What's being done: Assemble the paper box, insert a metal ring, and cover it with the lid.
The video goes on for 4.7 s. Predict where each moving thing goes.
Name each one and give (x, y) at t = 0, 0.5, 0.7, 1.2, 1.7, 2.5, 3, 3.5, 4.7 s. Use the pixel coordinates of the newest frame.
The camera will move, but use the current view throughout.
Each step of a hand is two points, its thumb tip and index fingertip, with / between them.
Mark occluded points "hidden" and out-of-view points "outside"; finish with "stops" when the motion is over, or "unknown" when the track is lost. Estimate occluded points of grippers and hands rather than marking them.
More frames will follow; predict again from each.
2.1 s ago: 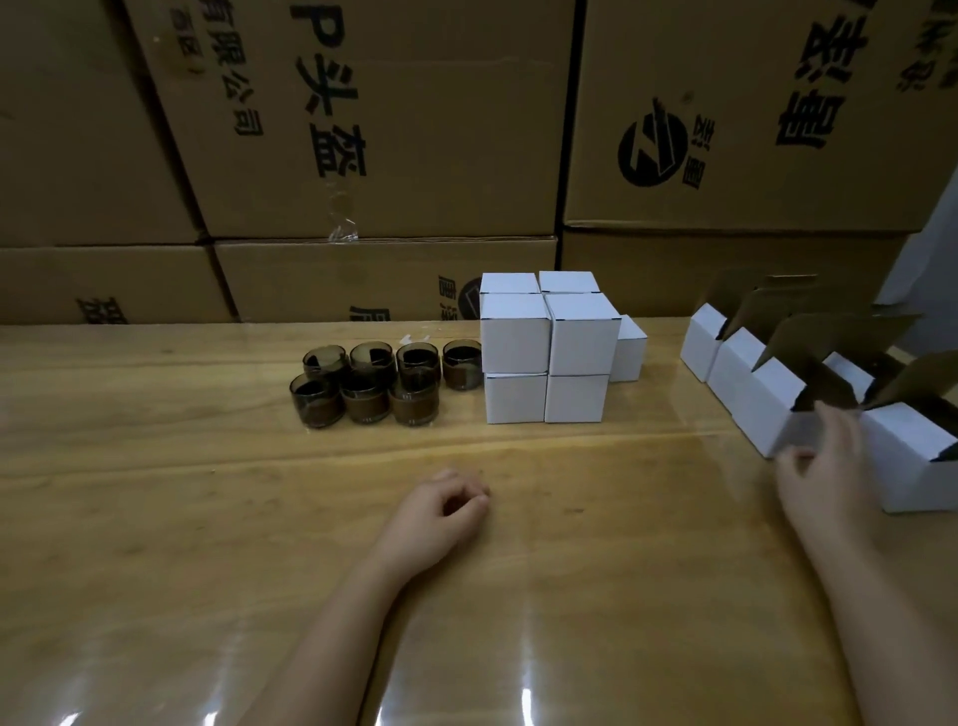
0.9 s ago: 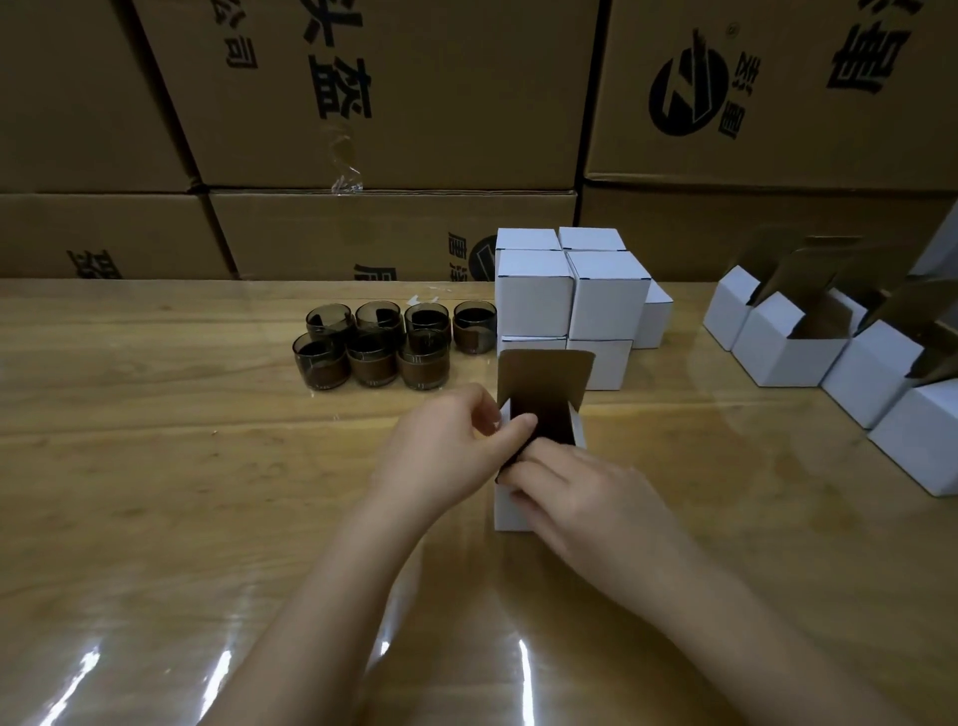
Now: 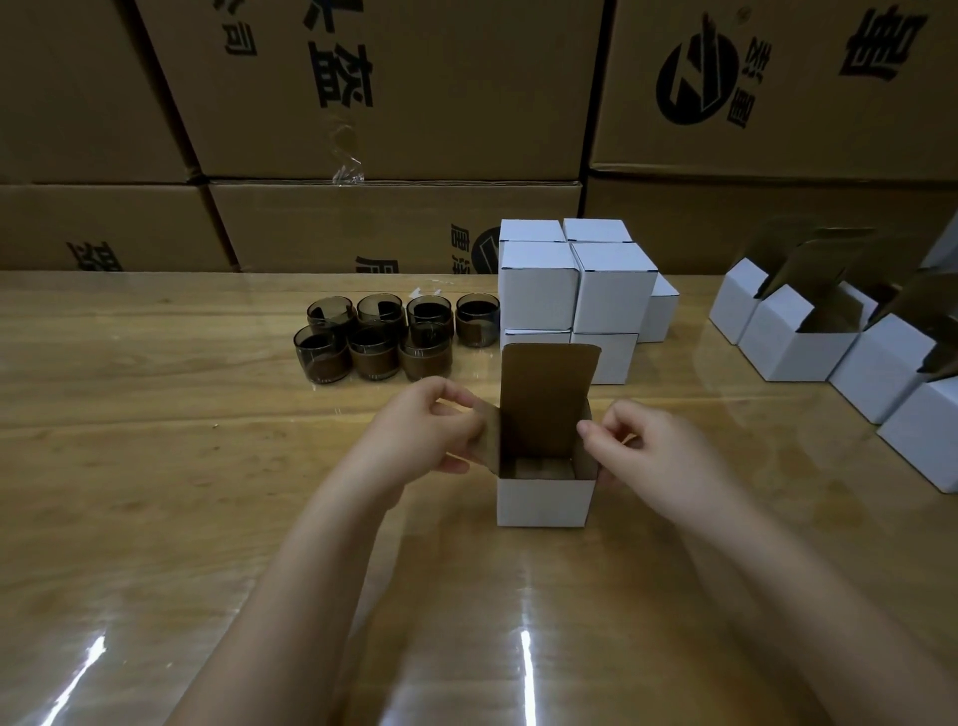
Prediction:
left hand: (482, 416)/(482, 401) (517, 420)/(469, 436) (512, 426)/(473, 455) (505, 425)/(486, 432) (508, 426)/(489, 433) (503, 424)/(486, 431) (506, 425)/(489, 411) (501, 424)/(508, 372) (507, 429)/(507, 391)
right hand: (578, 421)/(598, 452) (577, 425)/(597, 452) (578, 425)/(599, 452) (579, 424)/(595, 452) (597, 435)/(611, 453) (570, 441)/(602, 457) (578, 437)/(606, 450) (577, 436)/(570, 381) (574, 439)/(559, 405)

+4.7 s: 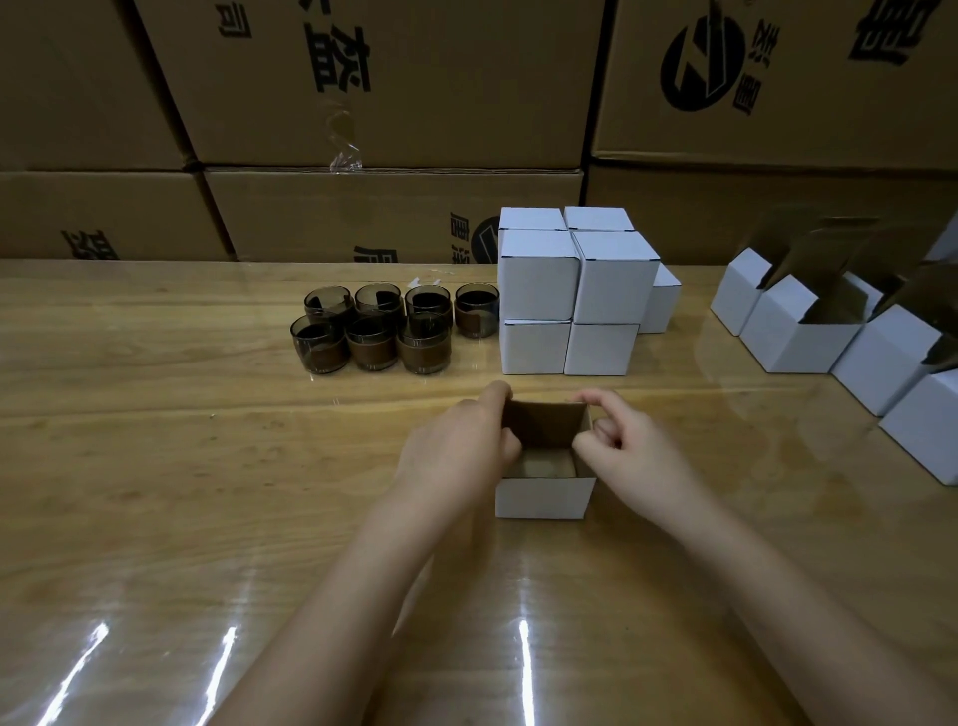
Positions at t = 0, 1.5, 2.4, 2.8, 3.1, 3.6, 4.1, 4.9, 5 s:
dark smoked glass cup: (424, 349) (424, 349) (424, 349) (424, 349) (424, 349) (428, 349) (496, 315) (540, 433) (539, 433)
left hand: (506, 420)/(506, 381) (510, 423)/(516, 417) (481, 400)/(502, 396) (429, 383)/(475, 404) (435, 376)/(446, 385) (427, 340)/(430, 316) (467, 322)/(484, 305) (518, 448)/(534, 447) (517, 446)/(536, 446)
right hand: (574, 430)/(559, 396) (575, 408)/(563, 405) (602, 412)/(569, 392) (610, 402)/(587, 421) (606, 405)/(583, 417) (593, 409)/(574, 419) (597, 408)/(573, 417) (589, 418)/(584, 444) (587, 418)/(585, 445)

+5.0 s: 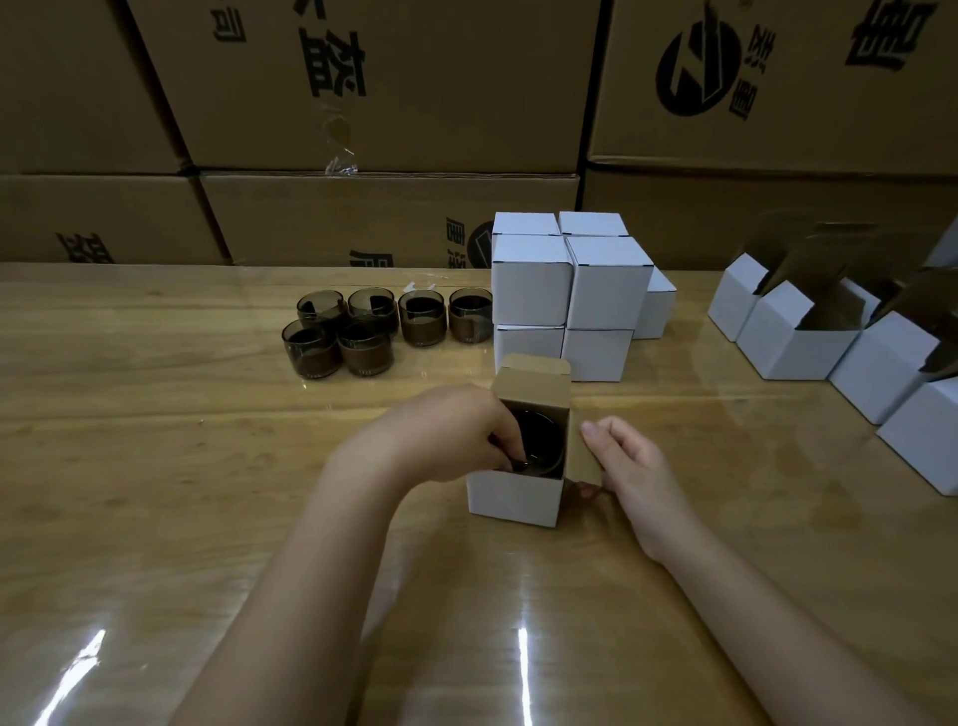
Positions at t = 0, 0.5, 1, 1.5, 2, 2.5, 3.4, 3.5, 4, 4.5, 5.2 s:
left hand: (507, 454)/(527, 454) (456, 417)/(476, 403) (470, 411)/(495, 428) (499, 421)/(498, 438) (500, 421)/(500, 437) (502, 428)/(490, 441) (502, 429)/(496, 436) (501, 428)/(498, 430) (491, 430)/(512, 404) (479, 434)/(503, 441) (517, 500)/(520, 397)
right hand: (579, 426)/(576, 453) (589, 428)/(569, 440) (598, 420)/(569, 409) (600, 424)/(569, 407) (589, 429)/(559, 411) (573, 439)/(551, 409) (555, 454)/(543, 407) (556, 454)/(547, 396) (549, 445)/(549, 412) (564, 439)/(540, 450) (534, 501)/(540, 443)

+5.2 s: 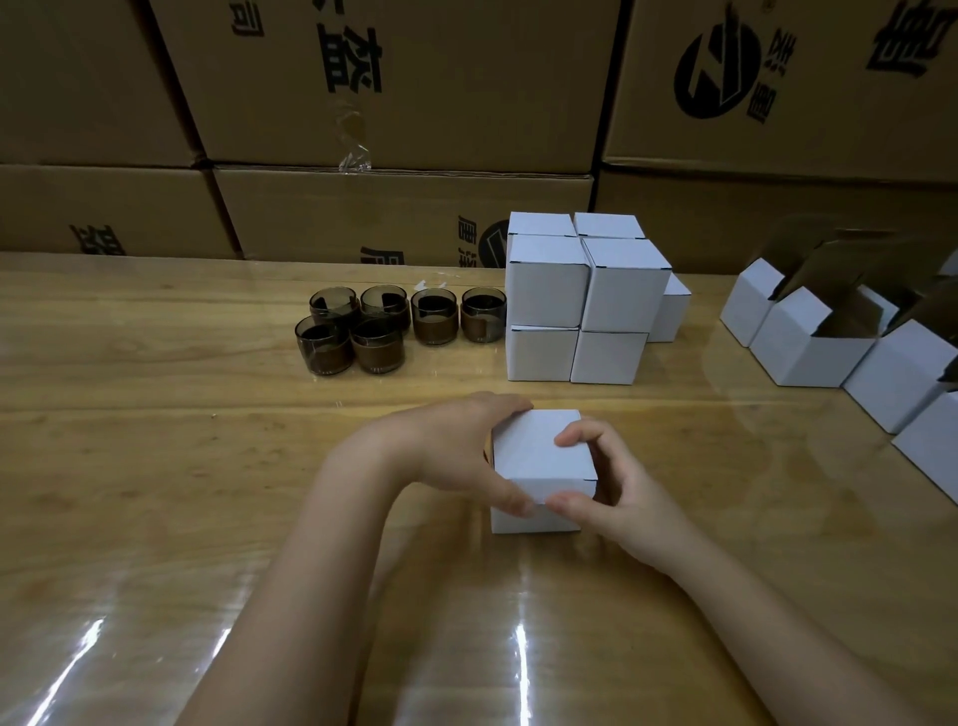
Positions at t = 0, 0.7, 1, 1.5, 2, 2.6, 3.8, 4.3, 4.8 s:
white cardboard box: (540, 475) (539, 475) (540, 475) (539, 475) (539, 475) (538, 476) (540, 474) (541, 467) (548, 454)
left hand: (532, 502)/(534, 398) (534, 492)/(537, 403) (545, 480)/(538, 396) (547, 469)/(536, 400) (539, 474)/(531, 409) (522, 470)/(530, 407) (551, 507)/(530, 467) (534, 505)/(521, 454) (536, 496)/(521, 430)
right hand: (551, 504)/(556, 445) (547, 496)/(553, 432) (551, 486)/(554, 429) (558, 468)/(558, 427) (573, 465)/(557, 433) (566, 471)/(555, 437) (550, 507)/(546, 455) (543, 505)/(546, 437) (549, 485)/(555, 419)

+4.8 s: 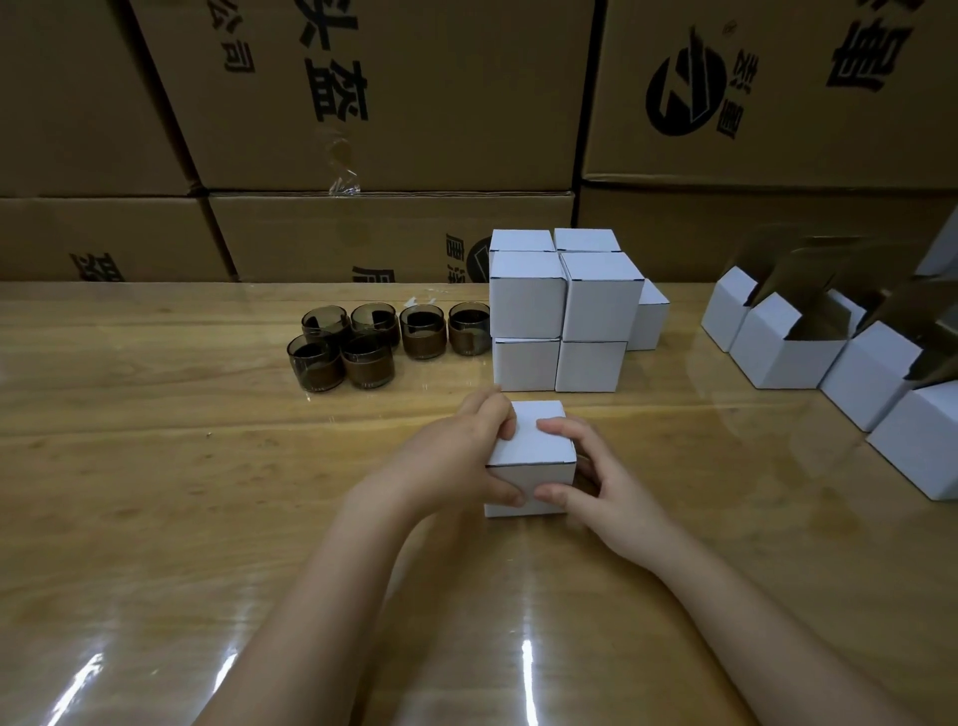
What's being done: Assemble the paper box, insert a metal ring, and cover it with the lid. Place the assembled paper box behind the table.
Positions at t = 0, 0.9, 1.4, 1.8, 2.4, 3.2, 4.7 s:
white cardboard box: (530, 461) (700, 392) (661, 348) (655, 340) stops
white cardboard box: (787, 343) (787, 343) (787, 343) (787, 343) (787, 343) (787, 343) (676, 322)
left hand: (520, 502)/(504, 439) (519, 472)/(521, 460) (519, 473)/(519, 459) (518, 473)/(520, 461) (519, 472)/(518, 460) (517, 469)/(520, 459) (495, 460)/(509, 452)
right hand: (532, 491)/(534, 427) (698, 417)/(716, 366) (660, 366)/(693, 332) (658, 362)/(674, 333) (632, 362)/(659, 323) (649, 396)/(673, 366) (640, 372)/(639, 361)

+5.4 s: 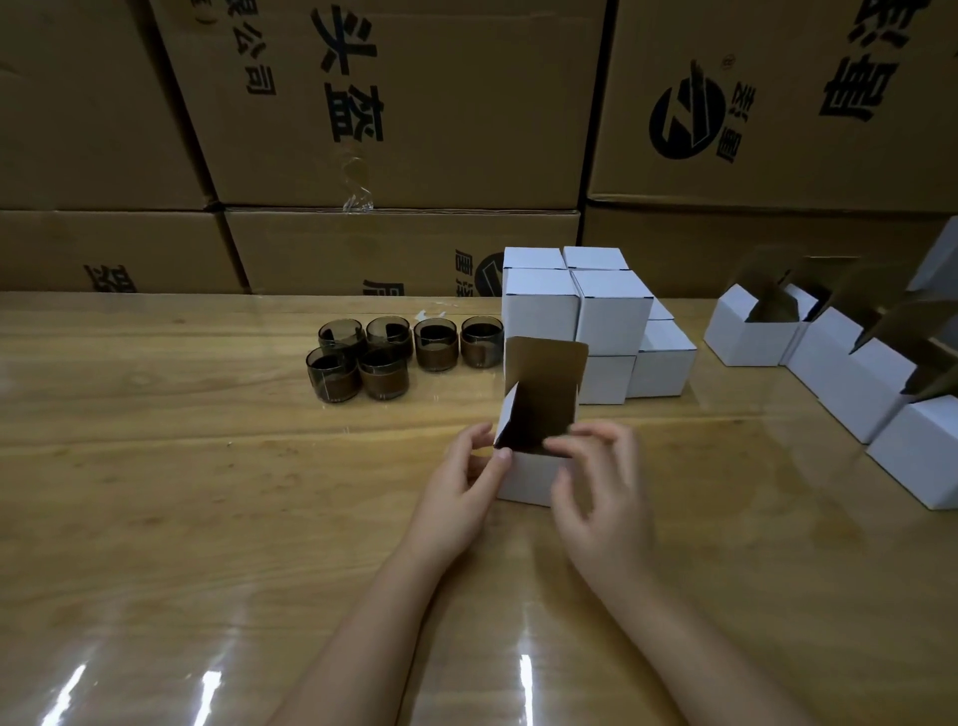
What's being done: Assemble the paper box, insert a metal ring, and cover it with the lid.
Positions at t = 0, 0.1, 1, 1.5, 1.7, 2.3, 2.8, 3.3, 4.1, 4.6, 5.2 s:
left hand: (503, 452)/(496, 420) (504, 452)/(494, 421) (495, 424)/(491, 451) (463, 427)/(481, 459) (464, 426)/(446, 396) (490, 431)/(463, 428) (486, 437)/(487, 443) stops
right hand: (561, 465)/(551, 441) (571, 451)/(589, 416) (546, 455)/(559, 442) (546, 454)/(559, 441) (545, 452)/(561, 439) (549, 456)/(558, 439) (547, 456)/(558, 439) (548, 454)/(557, 445) (578, 422)/(563, 443) (584, 440)/(582, 424) (566, 445)/(564, 440)

